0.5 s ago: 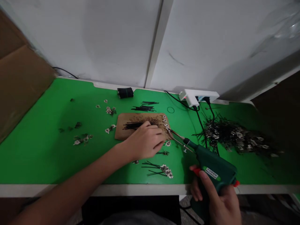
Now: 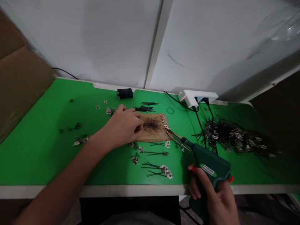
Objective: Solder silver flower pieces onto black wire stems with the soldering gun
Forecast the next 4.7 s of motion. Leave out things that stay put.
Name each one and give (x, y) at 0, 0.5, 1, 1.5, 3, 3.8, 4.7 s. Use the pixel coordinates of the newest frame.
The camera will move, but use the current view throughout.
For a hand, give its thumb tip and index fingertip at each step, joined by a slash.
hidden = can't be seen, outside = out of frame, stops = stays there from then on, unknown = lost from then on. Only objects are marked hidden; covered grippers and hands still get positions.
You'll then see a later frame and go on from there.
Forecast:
green soldering gun: (207, 167) (207, 168) (206, 168) (207, 168) (207, 168) (215, 176) (203, 164)
black wire stem: hidden hidden (158, 123) hidden hidden hidden (154, 144)
silver flower piece: (166, 127) (166, 127) (166, 127) (166, 127) (166, 127) (168, 130) (163, 143)
left hand: (139, 126)/(138, 130) (139, 125)/(138, 129) (156, 129)/(158, 132) (161, 130)/(166, 127) (162, 129)/(164, 128) (160, 129)/(164, 128) (134, 124)/(133, 129)
right hand: (197, 168)/(191, 168) (196, 170)/(192, 171) (196, 169)/(191, 170) (196, 171)/(193, 172) (197, 170)/(193, 173) (203, 175)/(199, 174) (191, 164)/(186, 165)

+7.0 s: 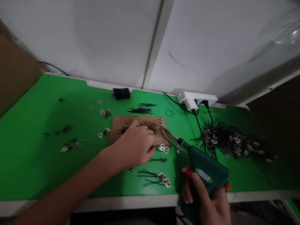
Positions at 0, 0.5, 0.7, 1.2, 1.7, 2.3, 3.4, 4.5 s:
green soldering gun: (204, 171) (200, 162) (200, 162) (199, 162) (196, 162) (196, 165) hidden (198, 160)
black wire stem: hidden hidden hidden (150, 121) (154, 121) (155, 121) (155, 121) (149, 146)
silver flower piece: (163, 124) (163, 124) (163, 124) (163, 124) (163, 124) (163, 124) (163, 125) (161, 145)
left hand: (152, 144)/(147, 148) (132, 134)/(131, 140) (134, 135)/(132, 142) (145, 131)/(146, 133) (153, 127)/(154, 129) (155, 126)/(155, 129) (155, 126)/(156, 128) (123, 129)/(125, 134)
right hand: (193, 170)/(186, 171) (189, 166)/(186, 165) (190, 165)/(189, 166) (190, 165)/(189, 168) (190, 160)/(182, 166) (193, 168)/(184, 174) unknown

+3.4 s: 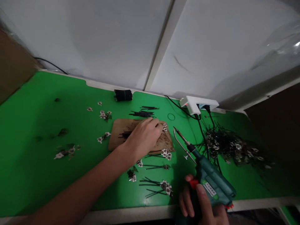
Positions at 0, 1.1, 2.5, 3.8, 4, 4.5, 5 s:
green soldering gun: hidden (203, 168) (201, 167) (209, 173) (213, 175) (218, 179) (220, 183)
black wire stem: (157, 125) (152, 153) hidden hidden hidden hidden hidden
silver flower piece: (165, 129) (163, 151) (163, 151) (163, 151) (163, 151) hidden hidden
silver flower piece: (165, 125) (165, 125) (165, 125) (165, 126) (165, 126) (166, 138) (163, 151)
left hand: (157, 130)/(158, 133) (125, 134)/(126, 139) (157, 130)/(155, 132) (157, 129)/(156, 131) (157, 129)/(156, 131) (159, 138)/(157, 142) (155, 152)/(153, 152)

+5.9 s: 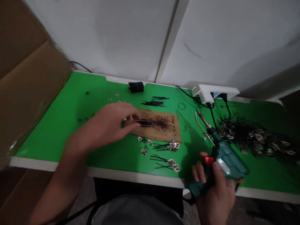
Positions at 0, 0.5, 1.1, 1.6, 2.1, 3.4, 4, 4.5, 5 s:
green soldering gun: (224, 161) (224, 162) (223, 161) (227, 162) (231, 164) (232, 164) stops
left hand: (141, 125)/(139, 123) (151, 150)/(147, 138) (147, 146)/(143, 147) (146, 143)/(143, 147) (157, 137)/(152, 140) (177, 126)/(176, 124) (179, 118)/(174, 120) (174, 128)/(171, 126) (172, 127)/(172, 125)
right hand: (213, 159)/(208, 158) (212, 161)/(207, 160) (211, 160)/(205, 158) (214, 160)/(208, 159) (217, 162)/(210, 159) (219, 163)/(210, 160) stops

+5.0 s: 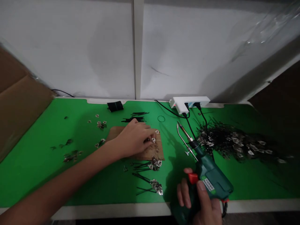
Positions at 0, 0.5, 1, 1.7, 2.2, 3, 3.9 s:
green soldering gun: (208, 177) (203, 166) (177, 144) (177, 144) (177, 145) (181, 148) (192, 147)
silver flower piece: (153, 140) (157, 151) (158, 155) (156, 157) (156, 157) (158, 158) (152, 141)
left hand: (151, 141)/(151, 140) (159, 154)/(158, 150) (160, 161)/(155, 158) (158, 160)/(152, 160) (157, 158)/(153, 161) (159, 162)/(158, 160) (153, 146)/(153, 147)
right hand: (197, 177)/(189, 173) (177, 163)/(182, 161) (160, 155)/(170, 149) (158, 153)/(167, 146) (157, 155)/(166, 148) (160, 158)/(166, 151) (170, 154)/(179, 147)

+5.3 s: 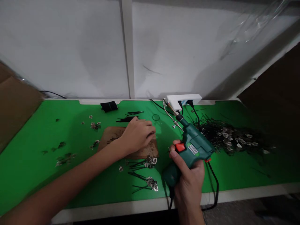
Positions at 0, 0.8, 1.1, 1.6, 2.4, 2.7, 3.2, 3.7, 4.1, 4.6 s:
silver flower piece: hidden hidden hidden (171, 148) (152, 140) stops
silver flower piece: hidden hidden hidden hidden hidden (141, 140) (142, 144) (142, 146) stops
left hand: (153, 134)/(152, 134) (149, 140)/(147, 140) (151, 138)/(152, 140) (169, 149)/(171, 150) (154, 141)/(154, 141) (145, 145)/(145, 136) (140, 145)/(141, 144) (141, 146)/(140, 147) (139, 145)/(142, 147) (139, 144)/(140, 149)

